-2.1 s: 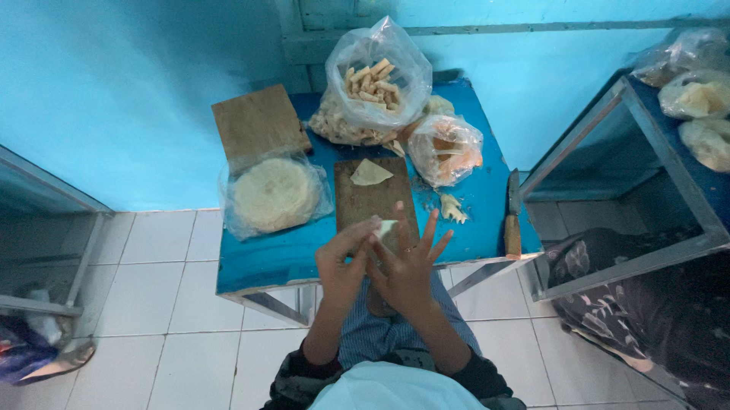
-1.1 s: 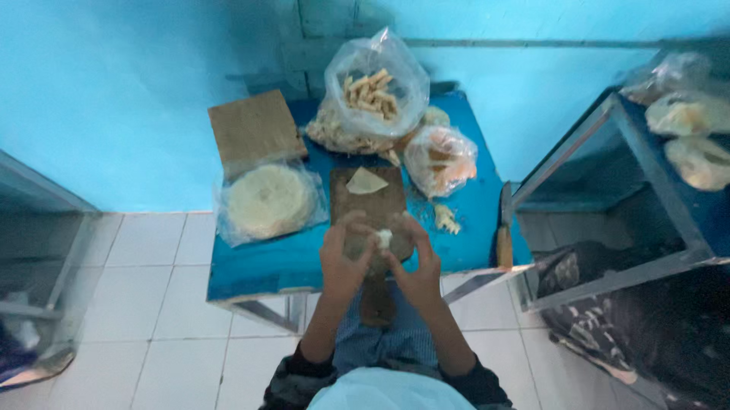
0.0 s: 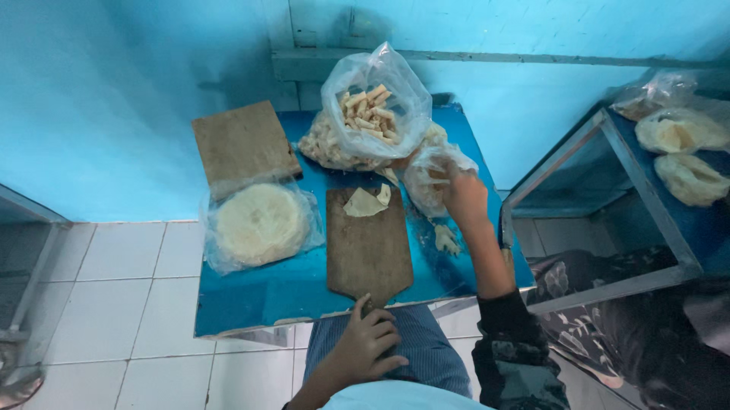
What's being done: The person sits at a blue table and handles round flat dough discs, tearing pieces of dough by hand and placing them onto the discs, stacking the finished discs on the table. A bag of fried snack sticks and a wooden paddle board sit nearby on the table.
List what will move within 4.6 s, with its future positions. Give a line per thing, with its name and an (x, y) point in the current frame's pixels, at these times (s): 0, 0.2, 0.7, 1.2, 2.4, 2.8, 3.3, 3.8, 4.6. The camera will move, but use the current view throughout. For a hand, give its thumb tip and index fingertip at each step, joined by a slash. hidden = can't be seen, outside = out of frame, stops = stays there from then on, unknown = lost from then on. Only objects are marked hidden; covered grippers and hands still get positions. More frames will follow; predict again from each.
small pale spoon: hidden hidden hidden (450, 179) (383, 209) (380, 209) (467, 186) hidden hidden
left hand: (407, 364)/(394, 346) (409, 367)/(395, 348) (410, 364)/(397, 352) (407, 364)/(396, 353) (347, 220)/(345, 216) (350, 210)/(346, 205) (363, 216)/(359, 209) (365, 223)/(368, 216) (369, 222)/(371, 215)
right hand: (447, 184)/(448, 157) (440, 181)/(443, 159) (436, 175)/(443, 155) (469, 172)/(485, 156) (400, 210)/(407, 200) (402, 216)/(401, 210) (486, 193)/(500, 182) (398, 228)/(386, 208) (390, 214)/(391, 189)

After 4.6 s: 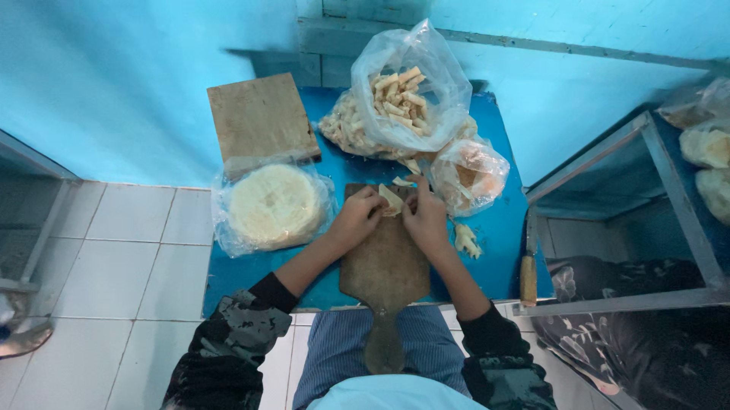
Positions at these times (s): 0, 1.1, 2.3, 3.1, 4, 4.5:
triangular dough wrapper piece: (390, 200) (386, 196) (384, 197) (383, 197) (380, 195) (376, 193)
left hand: (383, 211)/(386, 204) (385, 217)/(385, 207) (381, 202)/(383, 199) (374, 207)/(378, 202) (373, 205)/(374, 200) (372, 197)/(372, 192)
right hand: (406, 205)/(410, 178) (392, 210)/(398, 178) (392, 205)/(388, 179) (392, 206)/(389, 175) (389, 203)/(382, 178) (382, 200)/(375, 180)

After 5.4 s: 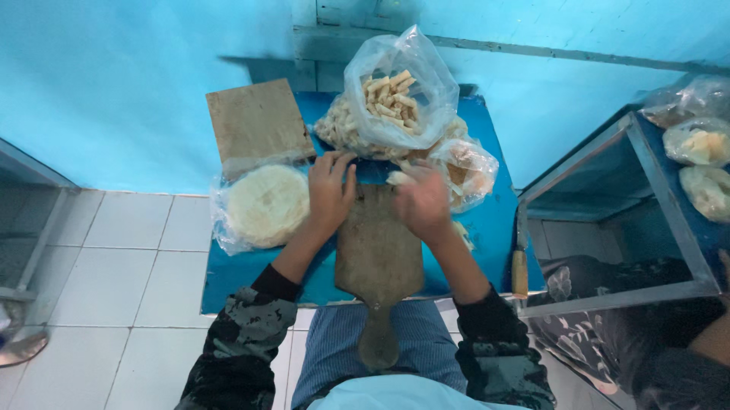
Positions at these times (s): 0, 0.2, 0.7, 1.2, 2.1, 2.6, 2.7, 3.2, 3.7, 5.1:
triangular dough wrapper piece: (399, 179) (507, 221) hidden hidden hidden hidden hidden hidden hidden hidden
clear plastic wrapping sheet: (263, 207) (263, 207) (263, 207) (263, 207) (263, 207) (263, 207) (263, 207) (263, 207) (271, 190) (277, 267)
left hand: (353, 168)/(352, 155) (346, 164)/(344, 151) (338, 158)/(336, 149) (361, 193)/(357, 175) (292, 213)/(284, 195) (220, 254)/(199, 244) (219, 253)/(201, 242) (221, 227)/(202, 215) (244, 194)/(235, 184) (173, 259)/(198, 244)
right hand: (398, 185)/(398, 176) (483, 196)/(509, 218) (409, 228)/(421, 201) (367, 353)/(354, 313) (575, 255)/(593, 255) (547, 245)/(558, 235) (537, 259)/(546, 240) (542, 259)/(553, 252) (528, 277)/(539, 260) (542, 256)/(549, 246)

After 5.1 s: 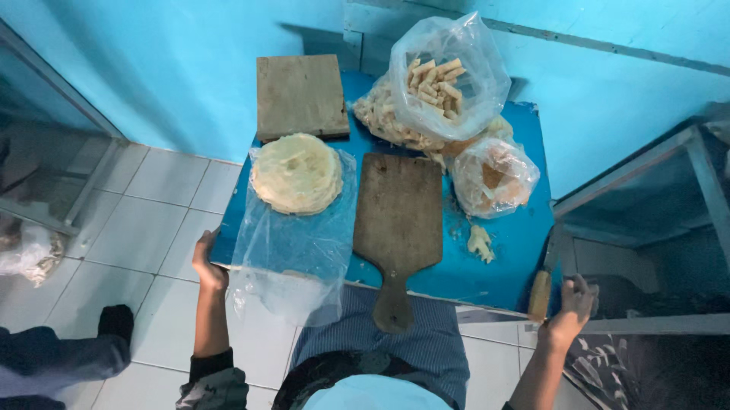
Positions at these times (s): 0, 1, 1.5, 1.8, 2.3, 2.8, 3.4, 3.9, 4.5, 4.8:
left hand: (199, 219)/(224, 208) (241, 273)/(252, 269) (297, 294)/(302, 305) unknown
right hand: (570, 276)/(580, 267) (487, 321)/(520, 317) (432, 281)/(452, 273) (429, 259)/(449, 249) (439, 279)/(464, 267) (589, 269)/(571, 244) (573, 269)/(566, 253) (649, 314)/(673, 312) (363, 204)/(352, 173) (347, 186)/(337, 159)

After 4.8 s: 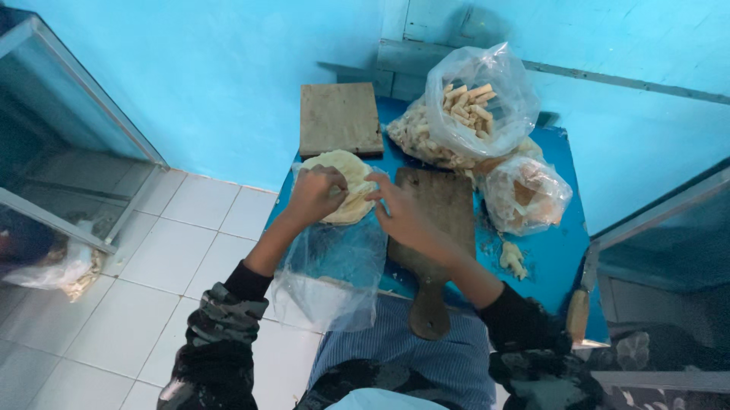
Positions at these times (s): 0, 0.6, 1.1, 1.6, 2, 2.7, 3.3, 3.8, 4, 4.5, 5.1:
stack of round dough discs: (338, 186) (336, 184) (320, 143) (347, 138) (369, 195) (367, 229) (366, 228) (367, 228) (366, 227) (367, 229) (374, 227)
left hand: (351, 192)/(350, 188) (352, 197)/(345, 186) (311, 145)/(307, 129) (326, 126)/(323, 120) (339, 191)/(343, 179) (306, 258)/(307, 250) (363, 279)/(363, 263) (363, 280)/(359, 269) (361, 279)/(356, 267) (352, 267)/(348, 257) (371, 271)/(366, 251)
right hand: (377, 205)/(368, 179) (372, 218)/(358, 187) (366, 222)/(348, 186) (380, 199)/(409, 147) (386, 212)/(390, 173) (368, 272)/(351, 238) (376, 253)/(362, 223) (377, 249)/(365, 218) (373, 265)/(359, 228) (381, 244)/(373, 211) (404, 200)/(409, 168)

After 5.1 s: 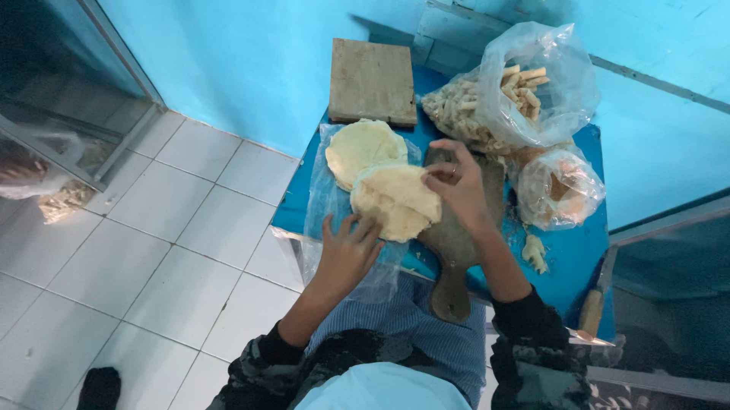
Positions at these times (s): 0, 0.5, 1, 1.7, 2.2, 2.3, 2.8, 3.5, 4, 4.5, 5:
left hand: (380, 246)/(378, 225) (386, 244)/(381, 227) (361, 231)/(360, 220) (375, 242)/(369, 224) (374, 243)/(371, 226) (372, 240)/(373, 228) (367, 233)/(366, 226) (376, 236)/(364, 208) (370, 233)/(362, 203) (371, 235)/(366, 204) (371, 233)/(369, 200)
right hand: (425, 178)/(435, 146) (423, 176)/(432, 146) (393, 234)/(390, 199) (392, 235)/(381, 210) (390, 234)/(376, 209) (391, 232)/(379, 205) (384, 239)/(374, 202) (391, 219)/(385, 191) (381, 219)/(368, 189) (404, 218)/(400, 182) (390, 196)/(384, 164)

